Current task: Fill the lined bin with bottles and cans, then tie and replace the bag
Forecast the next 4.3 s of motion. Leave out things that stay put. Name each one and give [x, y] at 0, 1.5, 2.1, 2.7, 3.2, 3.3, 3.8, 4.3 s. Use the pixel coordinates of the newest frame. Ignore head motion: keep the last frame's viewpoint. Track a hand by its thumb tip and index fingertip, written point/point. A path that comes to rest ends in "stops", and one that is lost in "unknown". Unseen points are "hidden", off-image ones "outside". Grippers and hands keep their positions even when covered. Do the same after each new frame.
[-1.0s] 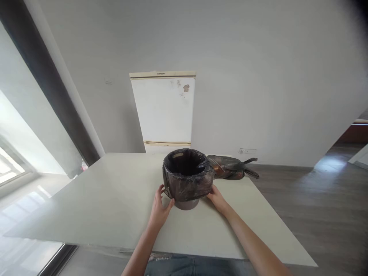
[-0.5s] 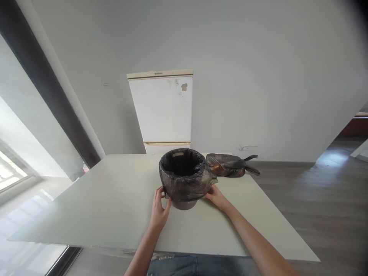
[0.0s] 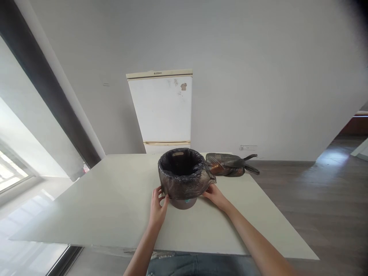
small bin with black liner: [184, 178] [179, 175] [178, 175] [179, 175] [182, 168] stops
filled black plastic bag: [227, 165] [227, 165] [227, 165] [225, 164] [225, 176] [227, 181] [237, 210] [215, 233]
orange soda can: hidden hidden hidden hidden hidden hidden [236, 228] [213, 254]
left hand: [167, 194]/[164, 187] [158, 192]/[156, 189] [171, 196]/[163, 190] [171, 199]/[170, 207] [174, 199]/[176, 200] [174, 199]/[177, 198] [173, 199]/[174, 203] [172, 201]/[175, 197]
right hand: [200, 191]/[197, 185] [210, 181]/[209, 177] [242, 168]/[237, 154] [245, 166]/[241, 164] [243, 179]/[247, 185] [245, 182]/[247, 188] [263, 182]/[266, 195] [244, 182]/[254, 206]

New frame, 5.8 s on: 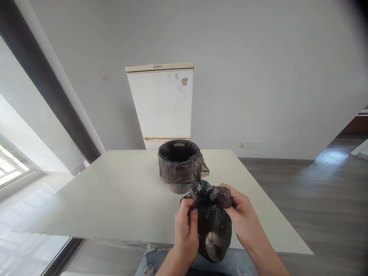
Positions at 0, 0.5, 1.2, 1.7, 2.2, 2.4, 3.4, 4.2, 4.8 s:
filled black plastic bag: [212, 219] [216, 223] [209, 212] [202, 213] [204, 213] [204, 215] [205, 217] [210, 212] [212, 215]
clear bottle with teal cap: hidden hidden hidden [198, 201] [205, 193] [205, 193] [208, 193] [221, 187] [244, 182]
left hand: [193, 207]/[197, 208] [201, 205]/[206, 195] [167, 197]/[169, 194] [155, 200]/[159, 199] [171, 204]/[177, 206] [175, 201]/[181, 203] [178, 202]/[178, 195] [177, 202]/[181, 200] [181, 200]/[184, 202]
right hand: [216, 196]/[216, 203] [218, 188]/[217, 193] [238, 181]/[231, 183] [229, 191]/[224, 191] [231, 186]/[231, 194] [229, 188]/[229, 197] [228, 190]/[226, 185] [247, 183]/[240, 173] [275, 186]/[290, 179]

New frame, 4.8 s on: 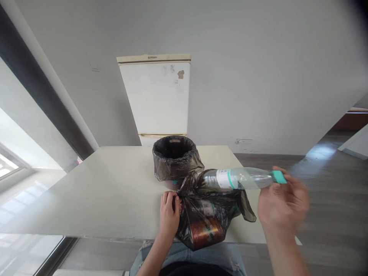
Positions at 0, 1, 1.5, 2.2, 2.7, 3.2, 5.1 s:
filled black plastic bag: [207, 211] [205, 198] [205, 209] [205, 209] [205, 209] [205, 209] [208, 211]
clear bottle with teal cap: [239, 179] [214, 237] [215, 232] [111, 176] [108, 171] stops
left hand: [176, 197]/[179, 199] [172, 203]/[175, 199] outside/[204, 211] [125, 180]/[110, 180] [120, 174]/[106, 174] [121, 175]/[105, 174] [122, 180]/[119, 188]
right hand: [270, 183]/[284, 176] [249, 214]/[247, 205] [240, 219]/[240, 209] [277, 208]/[279, 206] [270, 205]/[272, 203] [241, 208]/[234, 201] [231, 214]/[216, 203]

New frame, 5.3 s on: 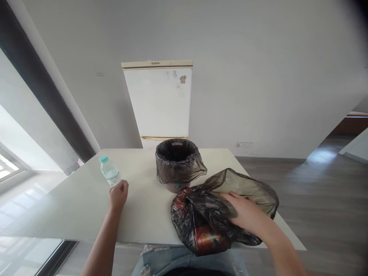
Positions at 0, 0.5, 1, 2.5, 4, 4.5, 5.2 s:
clear bottle with teal cap: hidden [226, 202] [229, 198] [228, 205] [273, 190] [194, 190] [114, 190]
left hand: [125, 182]/[122, 191] [125, 182]/[122, 191] [125, 183]/[122, 191] [125, 182]/[122, 191] [126, 183]/[123, 191] [132, 187]/[135, 189] [131, 196]/[116, 199]
right hand: [233, 215]/[219, 198] [233, 204]/[227, 191] [237, 194]/[231, 184] [233, 209]/[230, 200] [289, 204]/[308, 200] unknown

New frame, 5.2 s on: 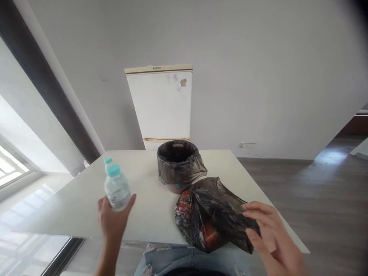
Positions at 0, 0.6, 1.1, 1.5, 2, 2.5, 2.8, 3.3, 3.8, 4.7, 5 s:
clear bottle with teal cap: [117, 189] [96, 191] stops
orange soda can: [210, 234] [210, 234] [210, 234] [210, 234] [210, 234] [208, 232] [209, 230] [207, 229] [211, 225] [218, 217] [219, 222]
left hand: [134, 196]/[119, 198] [113, 195]/[98, 199] [114, 195]/[92, 196] [119, 194]/[116, 193] [208, 244]/[202, 213] [210, 241]/[204, 218] [209, 239]/[202, 216] [204, 239]/[200, 221] [199, 235]/[199, 238] [199, 233]/[201, 224] [201, 235]/[201, 230]
right hand: [249, 229]/[245, 217] [256, 230]/[256, 226] [259, 220]/[260, 217] [263, 218]/[261, 217] [233, 200]/[231, 202] [229, 218]/[233, 222] [228, 228]/[217, 219] [227, 218]/[224, 213] [229, 203]/[224, 204] [235, 210]/[233, 206] [232, 214]/[228, 214]

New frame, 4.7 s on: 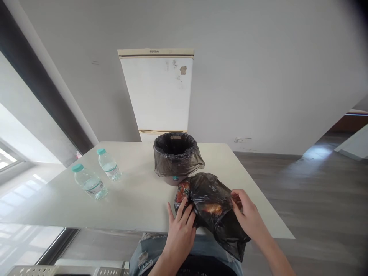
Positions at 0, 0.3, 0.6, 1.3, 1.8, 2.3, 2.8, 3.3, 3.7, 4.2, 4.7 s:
filled black plastic bag: [212, 210] [212, 212] [212, 211] [212, 211] [211, 213] [211, 215] [213, 217] [215, 217] [207, 211] stops
orange soda can: [213, 209] [214, 213] [214, 214] [213, 205] [210, 207] [210, 207] [209, 206] [242, 196] [217, 223] [137, 173] [131, 171]
left hand: [194, 223]/[197, 215] [196, 225]/[196, 221] [196, 225]/[197, 222] [195, 224]/[196, 221] [190, 222]/[195, 203] [193, 223]/[194, 204] [190, 223]/[194, 205] [189, 223]/[193, 204] [197, 243]/[197, 208] [145, 182]/[133, 177] [137, 176]/[126, 174]
right hand: [230, 202]/[228, 198] [227, 205]/[222, 205] [219, 219]/[213, 203] [223, 206]/[222, 192] [222, 205]/[218, 200] [229, 203]/[222, 199] [215, 214]/[215, 196] [254, 199]/[256, 184] [225, 236]/[228, 207] [222, 229]/[222, 204] [224, 222]/[221, 207]

